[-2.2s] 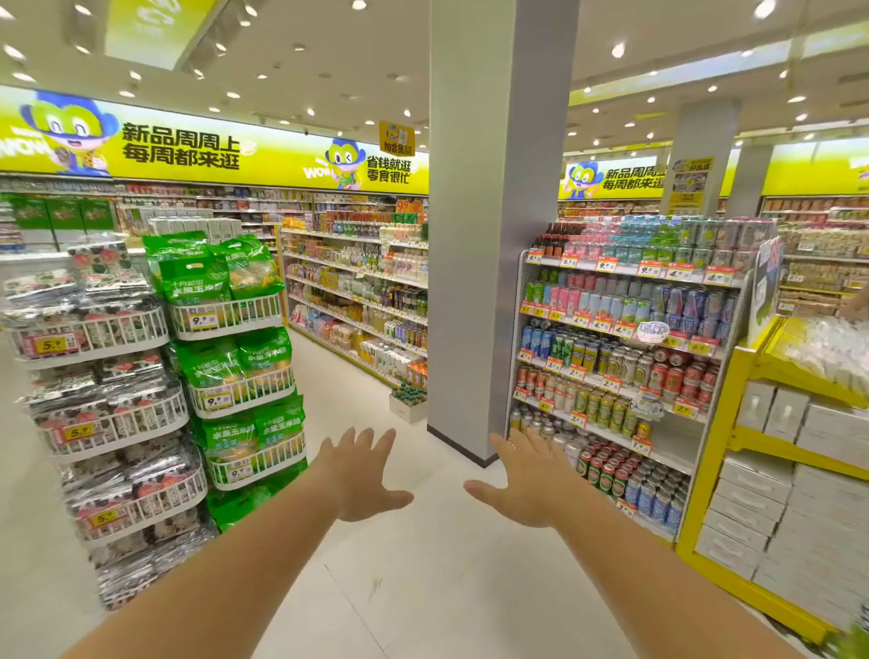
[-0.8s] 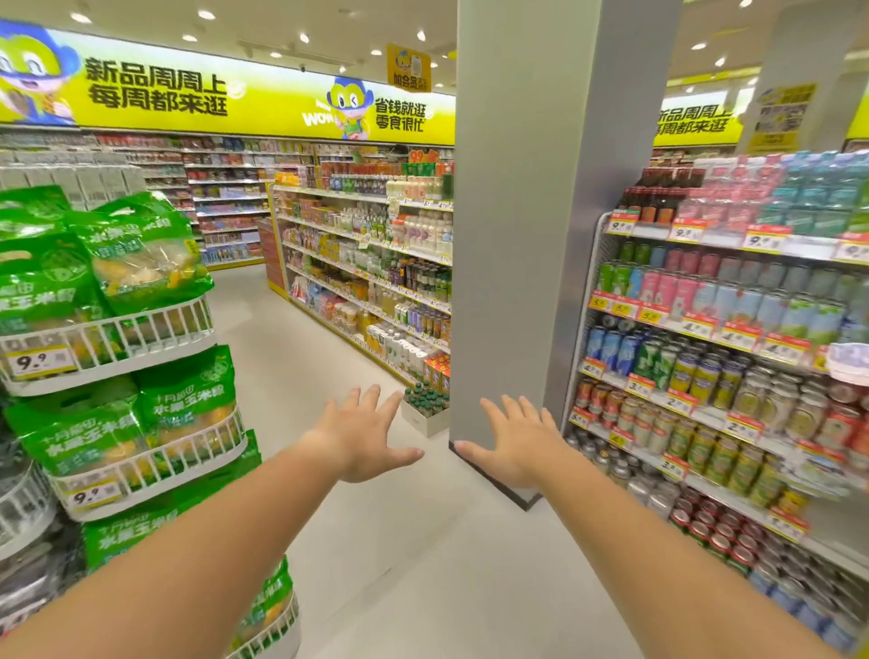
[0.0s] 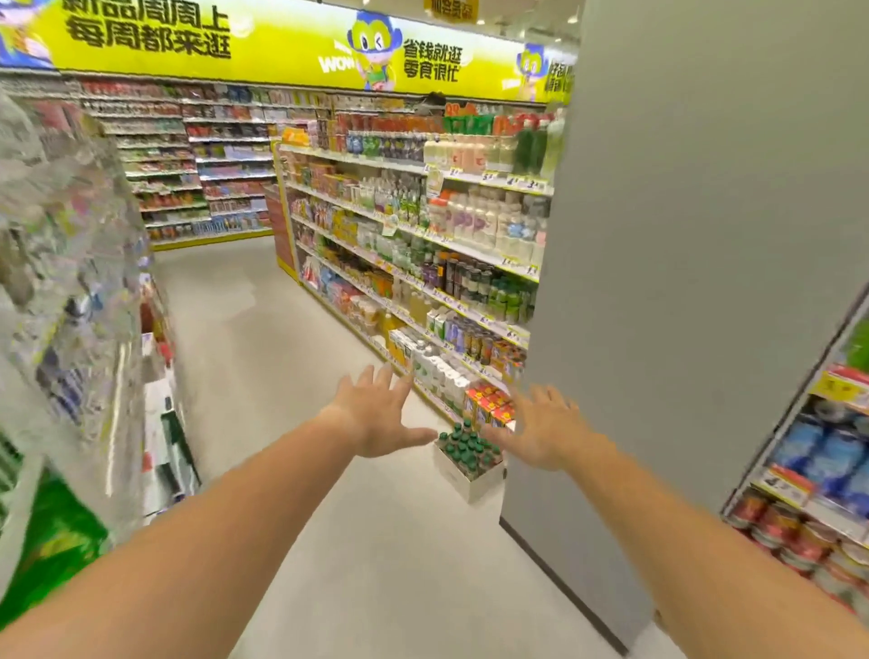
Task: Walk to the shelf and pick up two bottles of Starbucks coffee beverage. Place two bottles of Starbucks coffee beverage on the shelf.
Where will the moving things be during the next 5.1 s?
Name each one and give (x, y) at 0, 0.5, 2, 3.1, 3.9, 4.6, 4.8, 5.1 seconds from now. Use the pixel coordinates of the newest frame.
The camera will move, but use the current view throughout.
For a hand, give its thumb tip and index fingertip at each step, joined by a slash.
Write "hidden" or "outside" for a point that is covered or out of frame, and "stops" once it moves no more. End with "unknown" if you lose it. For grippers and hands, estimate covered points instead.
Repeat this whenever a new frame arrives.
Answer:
Starbucks coffee bottle with green cap: hidden hidden (453, 411) (457, 432) (472, 373) (528, 301) (544, 293) (560, 296)
Starbucks coffee bottle with green cap: hidden hidden (473, 438) (482, 459) (485, 387) (540, 309) (560, 303) (571, 301)
left hand: (436, 430)/(412, 366) (439, 325)/(433, 296) (454, 418)/(469, 401) (454, 438)/(462, 429) (472, 379)/(478, 371) (531, 300)/(534, 294) (546, 292)/(549, 288) (561, 296)/(564, 291)
right hand: (482, 425)/(506, 379) (461, 324)/(484, 309) (470, 436)/(491, 440) (474, 463)/(483, 456) (485, 391)/(488, 386) (541, 307)/(545, 308) (559, 302)/(562, 302) (569, 300)/(573, 300)

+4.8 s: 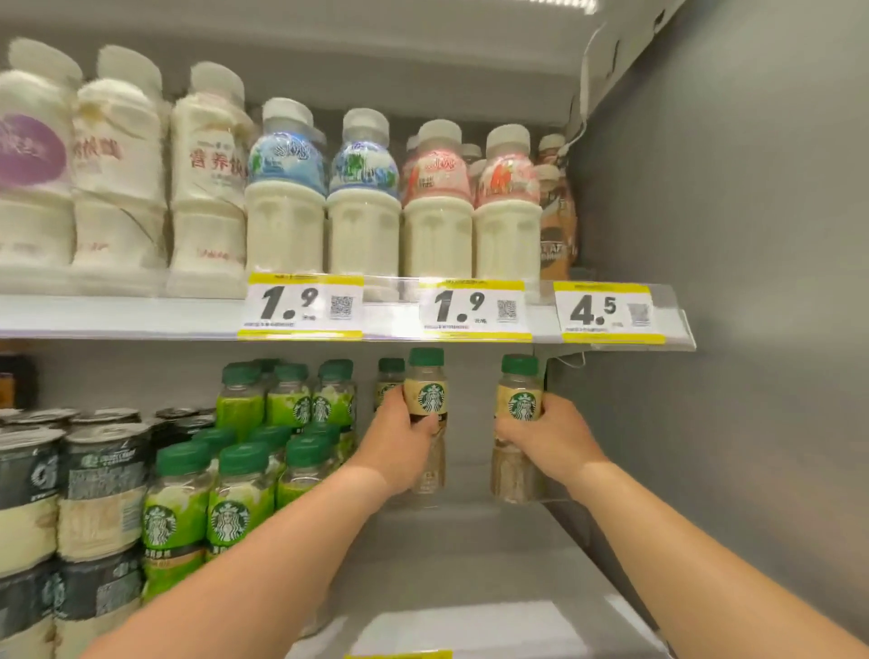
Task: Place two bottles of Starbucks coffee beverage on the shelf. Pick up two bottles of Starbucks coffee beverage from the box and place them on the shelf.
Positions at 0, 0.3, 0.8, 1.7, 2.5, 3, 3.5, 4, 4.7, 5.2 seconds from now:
Starbucks coffee bottle with green cap: (425, 421) (443, 422) (442, 415) (421, 406) stops
Starbucks coffee bottle with green cap: (516, 427) (490, 423) (483, 421) (454, 412) (453, 402) stops
left hand: (435, 414)/(431, 398) (448, 418)/(445, 402) (466, 451)/(420, 423) (421, 449)/(406, 427) (456, 495)/(434, 457) outside/(368, 638) outside outside outside outside
right hand: (495, 426)/(501, 426) (476, 422)/(480, 421) (479, 470)/(501, 446) (447, 458)/(455, 453) (464, 494)/(489, 454) outside/(514, 640) outside outside outside outside

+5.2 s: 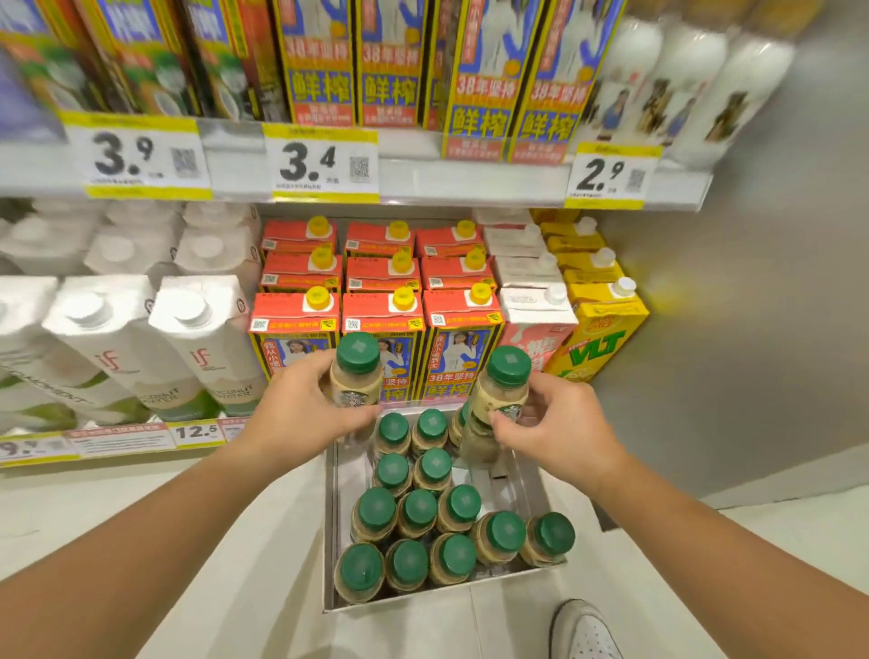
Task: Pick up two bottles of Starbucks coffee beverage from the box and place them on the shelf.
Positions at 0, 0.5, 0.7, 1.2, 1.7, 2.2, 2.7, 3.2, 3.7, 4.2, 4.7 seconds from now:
Starbucks coffee bottle with green cap: (356, 386) outside hidden hidden outside outside outside outside outside outside outside
Starbucks coffee bottle with green cap: (494, 404) outside hidden hidden outside outside outside outside outside outside outside
left hand: (385, 411)/(371, 376) (529, 27)/outside unknown
right hand: (490, 419)/(495, 401) outside unknown

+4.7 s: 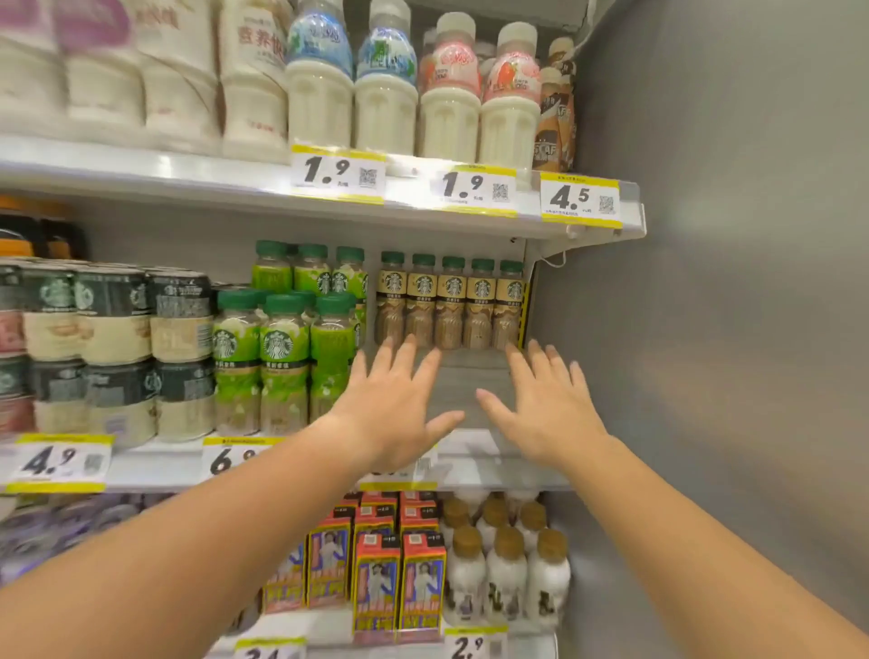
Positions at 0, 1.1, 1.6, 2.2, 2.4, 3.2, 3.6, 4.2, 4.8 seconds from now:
Starbucks coffee bottle with green cap: hidden outside outside outside outside outside (330, 565) (413, 316) (401, 311)
Starbucks coffee bottle with green cap: hidden outside outside outside outside outside (466, 558) (479, 321) (467, 321)
left hand: (463, 409)/(437, 342) outside outside outside outside outside (305, 567)/(324, 513) (420, 286)/(415, 285) (426, 304)/(408, 290)
right hand: (480, 387)/(511, 339) outside outside outside outside outside (441, 542)/(457, 527) (472, 288)/(482, 291) (454, 315)/(466, 306)

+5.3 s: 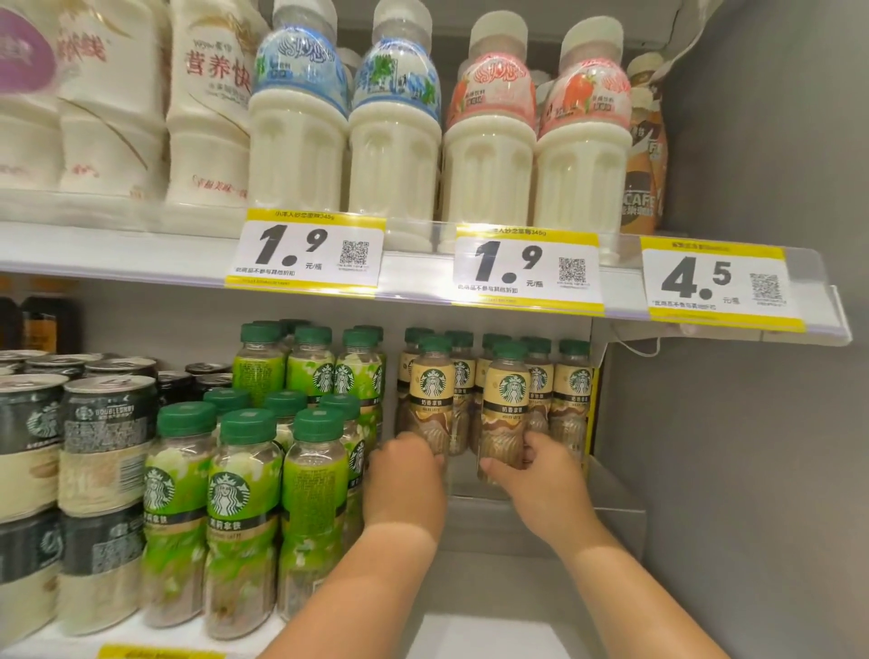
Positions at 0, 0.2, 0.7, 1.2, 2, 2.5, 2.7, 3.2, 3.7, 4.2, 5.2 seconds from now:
Starbucks coffee bottle with green cap: (430, 405) (425, 399) (419, 395) stops
Starbucks coffee bottle with green cap: (504, 412) (484, 405) (461, 404) (460, 401) (459, 388) stops
Starbucks coffee bottle with green cap: hidden hidden hidden hidden hidden hidden hidden hidden hidden outside (478, 468)
Starbucks coffee bottle with green cap: hidden hidden hidden hidden hidden hidden hidden hidden hidden outside (600, 485)
left hand: (438, 449)/(415, 453) (405, 464)/(414, 462) (411, 453)/(404, 432) (391, 460)/(391, 428) outside/(393, 525) outside outside unknown
right hand: (472, 458)/(499, 439) (457, 454)/(476, 440) (441, 449)/(473, 436) (447, 460)/(483, 421) (481, 601)/(515, 509) outside outside unknown

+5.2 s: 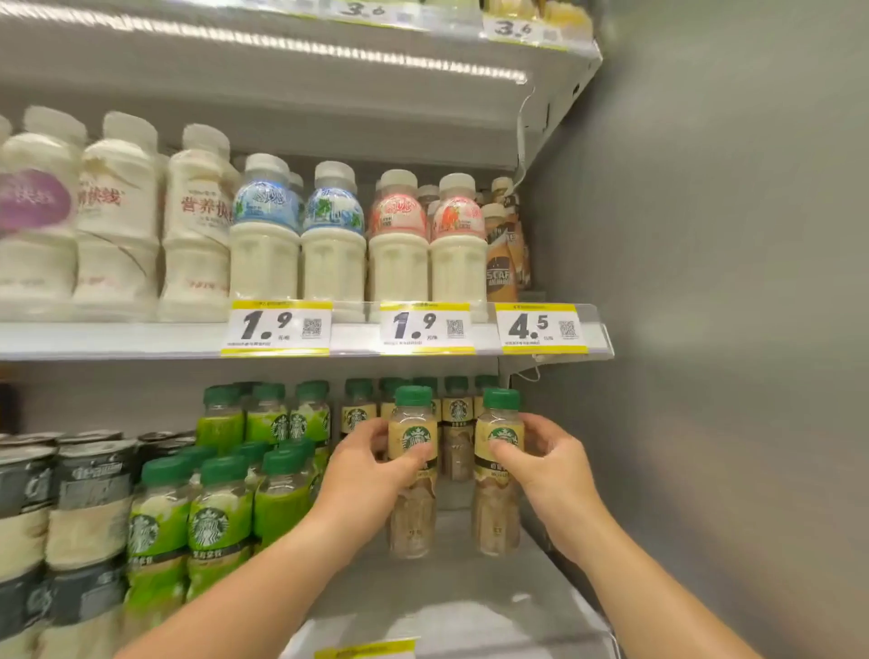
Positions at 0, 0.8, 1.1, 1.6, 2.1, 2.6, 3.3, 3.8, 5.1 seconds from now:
Starbucks coffee bottle with green cap: (411, 470) (432, 437) (434, 437) (437, 435) (437, 427) (437, 430) (424, 460) hidden hidden
Starbucks coffee bottle with green cap: (497, 470) (476, 434) (481, 435) (476, 434) (470, 430) (470, 430) (461, 452) hidden hidden
left hand: (430, 440)/(401, 417) (444, 418)/(428, 410) (441, 430)/(404, 416) (446, 473)/(418, 467) (449, 465)/(430, 471) (450, 477)/(430, 474) (454, 645)/(428, 528) outside unknown
right hand: (487, 443)/(499, 418) (467, 440)/(473, 409) (473, 450)/(475, 419) (471, 477)/(487, 458) (466, 472)/(475, 458) (458, 470)/(479, 451) (485, 588)/(508, 506) outside unknown

